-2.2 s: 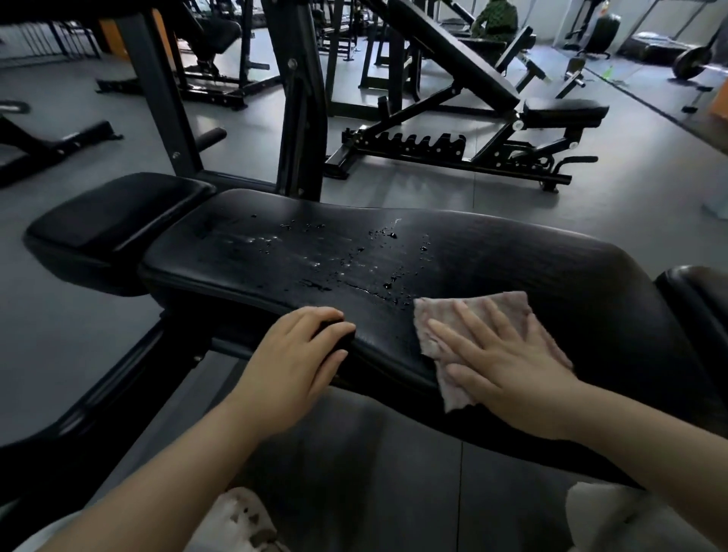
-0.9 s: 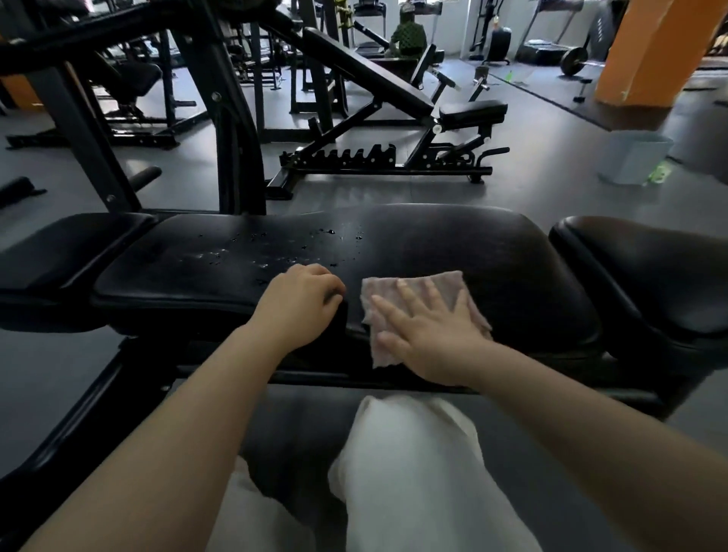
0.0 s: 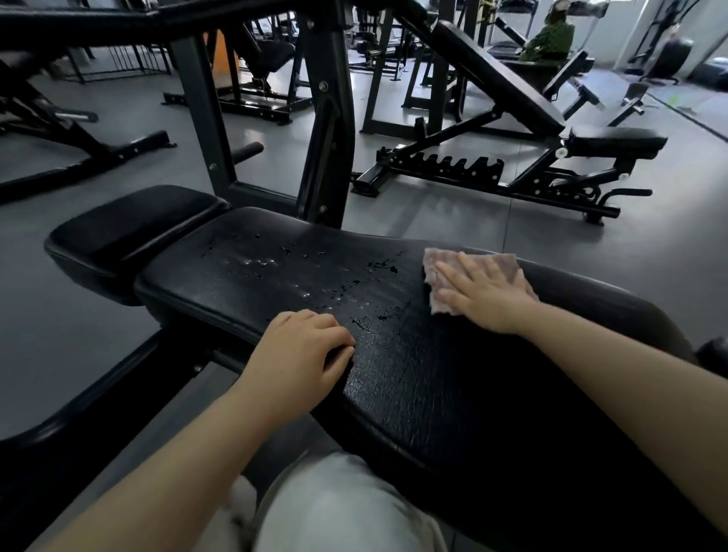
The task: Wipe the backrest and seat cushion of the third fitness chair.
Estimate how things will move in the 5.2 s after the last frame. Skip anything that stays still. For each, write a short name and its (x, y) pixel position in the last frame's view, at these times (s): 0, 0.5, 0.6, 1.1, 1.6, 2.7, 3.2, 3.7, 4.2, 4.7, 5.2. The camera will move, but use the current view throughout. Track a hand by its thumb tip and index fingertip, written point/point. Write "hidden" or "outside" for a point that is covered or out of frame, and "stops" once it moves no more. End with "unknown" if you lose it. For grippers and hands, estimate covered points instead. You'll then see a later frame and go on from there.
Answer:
pink rag: (473, 280) (454, 294) (445, 323) (304, 326) (311, 319) (336, 258) (391, 293) (438, 268) (452, 320) (425, 283) (467, 309)
left hand: (352, 348)/(352, 357) (347, 356)/(352, 357) (338, 351)/(347, 349) (230, 305)/(234, 274) (324, 324)/(327, 288) (360, 267)/(358, 243) (406, 307)/(416, 276) (468, 282)/(467, 258) (406, 324)/(413, 319) (359, 342)/(356, 313) (298, 381)/(310, 317)
right hand: (439, 289)/(437, 260) (415, 304)/(411, 271) (406, 342)/(398, 299) (264, 358)/(246, 316) (440, 292)/(433, 270) (449, 291)/(439, 268) (451, 292)/(448, 262) (505, 251)/(504, 222) (411, 306)/(427, 280) (387, 281)/(396, 250) (417, 298)/(443, 269)

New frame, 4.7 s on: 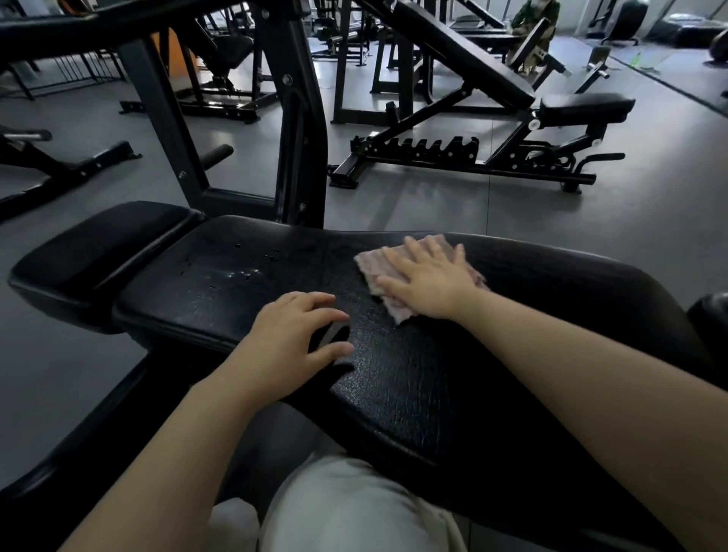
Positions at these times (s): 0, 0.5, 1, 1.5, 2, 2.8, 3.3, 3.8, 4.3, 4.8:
pink rag: (415, 274) (461, 297) (331, 376) (448, 315) (316, 339) (328, 287) (317, 254) (375, 249) (330, 242) (377, 239)
left hand: (356, 346)/(350, 315) (298, 393)/(302, 324) (254, 397)/(260, 329) (291, 400)/(298, 330) (269, 371)/(245, 286) (272, 386)/(249, 302) (202, 358)/(174, 299) (208, 352)/(176, 294) (204, 354)/(173, 300) (207, 353)/(173, 292)
right hand: (377, 277)/(382, 244) (409, 292)/(432, 259) (319, 423)/(294, 358) (436, 295)/(441, 273) (261, 372)/(265, 316) (284, 311)/(300, 266) (273, 275)/(290, 240) (340, 263)/(351, 229) (288, 252)/(309, 223) (328, 243)/(356, 219)

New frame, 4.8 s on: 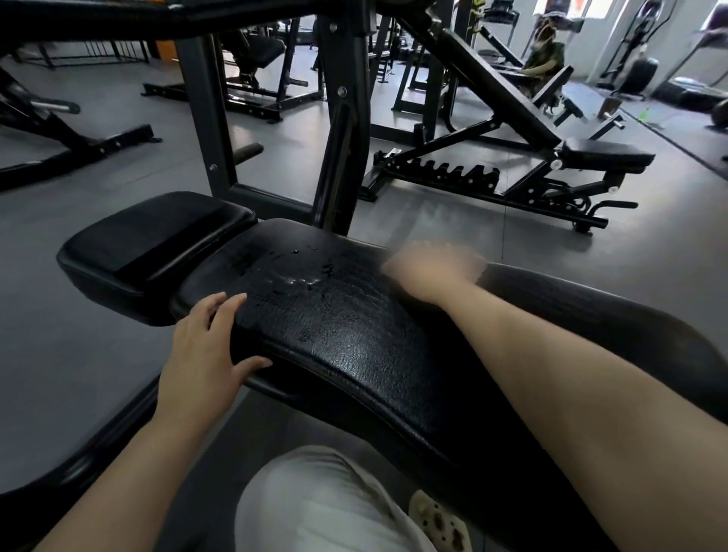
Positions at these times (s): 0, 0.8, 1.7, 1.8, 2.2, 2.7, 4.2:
pink rag: (435, 263) (374, 282) (263, 311) (262, 312) (256, 324) (196, 298) (240, 293)
left hand: (265, 359)/(239, 293) (265, 359)/(232, 295) (190, 356)/(181, 294) (189, 361)/(180, 296) (157, 358)/(161, 297) (195, 285)/(188, 253) (284, 296)/(273, 263)
right hand: (388, 261)/(412, 240) (321, 298)/(339, 255) (225, 351)/(214, 294) (234, 360)/(213, 299) (254, 374)/(202, 315) (220, 299)/(211, 274) (340, 294)/(324, 261)

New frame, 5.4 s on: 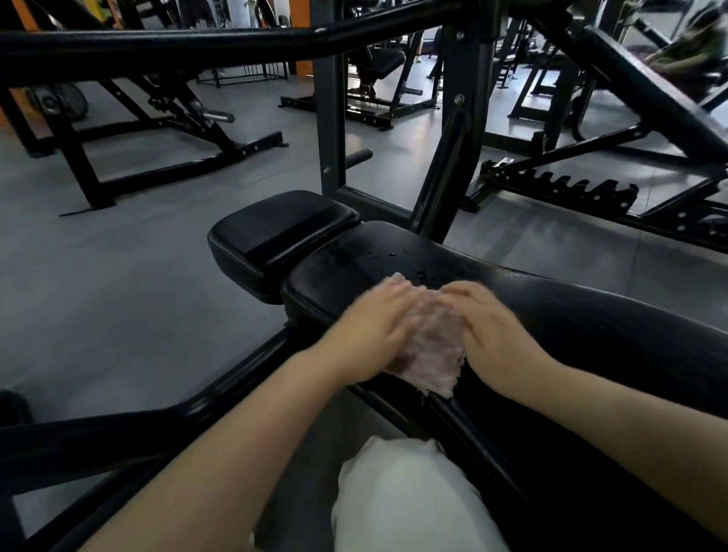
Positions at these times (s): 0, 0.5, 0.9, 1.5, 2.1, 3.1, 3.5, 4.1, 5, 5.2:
pink rag: (423, 335) (464, 260) (426, 284) (420, 284) (389, 293) (406, 238) (449, 290) (346, 245) (329, 254) (315, 280)
left hand: (421, 312)/(428, 280) (372, 359)/(368, 286) (370, 357)/(343, 280) (372, 355)/(341, 276) (372, 352)/(305, 268) (373, 352)/(304, 268) (373, 350)/(303, 269) (323, 320)/(302, 266) (264, 296)/(269, 258) (261, 308)/(277, 272)
right hand: (463, 320)/(431, 296) (444, 263)/(468, 241) (411, 296)/(409, 268) (394, 308)/(396, 275) (366, 324)/(362, 288) (388, 243)/(394, 222) (429, 315)/(432, 281) (313, 261)/(317, 241) (289, 267)/(295, 248) (276, 299)/(273, 267)

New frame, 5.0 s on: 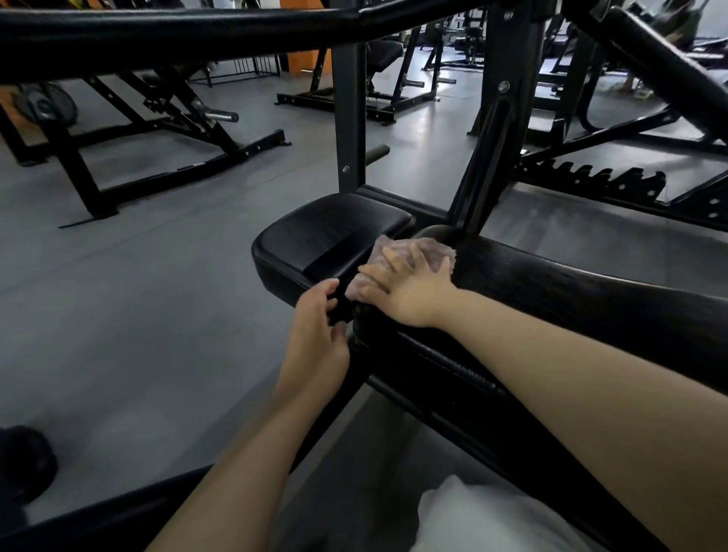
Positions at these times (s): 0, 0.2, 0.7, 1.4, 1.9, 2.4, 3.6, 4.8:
pink rag: (402, 267) (394, 299) (624, 435) (397, 294) (692, 482) (663, 458) (436, 285) outside
left hand: (339, 322)/(343, 278) (337, 336)/(356, 294) (383, 368)/(414, 309) (353, 332)/(363, 276) (495, 421)/(528, 362) (485, 417)/(513, 362) (430, 369)/(354, 276) (510, 451)/(546, 410)
right hand: (360, 285)/(358, 262) (352, 324)/(342, 286) (573, 490)/(570, 405) (356, 330)/(351, 273) (601, 500)/(634, 413) (596, 458)/(597, 388) (396, 300)/(393, 268) outside

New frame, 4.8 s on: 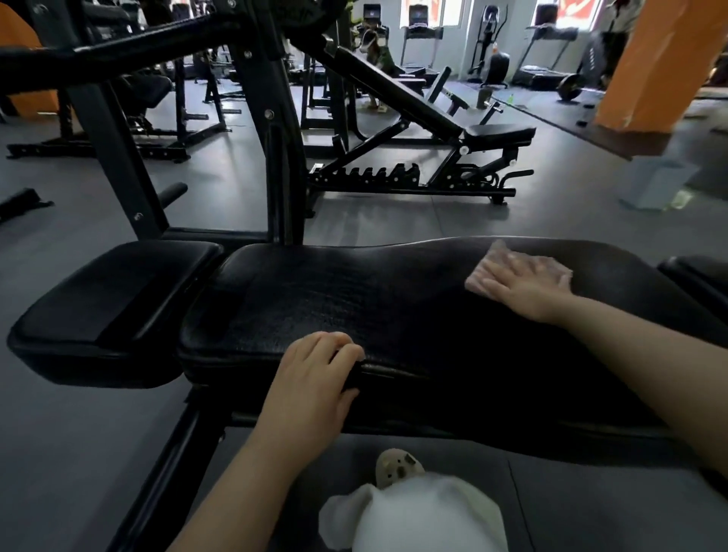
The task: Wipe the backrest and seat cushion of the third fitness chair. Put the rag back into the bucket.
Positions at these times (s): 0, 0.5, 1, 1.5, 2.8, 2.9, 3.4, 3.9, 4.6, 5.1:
pink rag: (518, 272) (452, 323) (716, 399) outside outside outside outside outside outside outside
left hand: (355, 406)/(361, 360) (421, 358)/(417, 354) outside/(716, 429) (697, 352)/(658, 330) unknown
right hand: (477, 280)/(482, 258) (419, 342)/(406, 312) (673, 408)/(650, 359) (716, 374)/(670, 347) outside outside outside outside outside outside

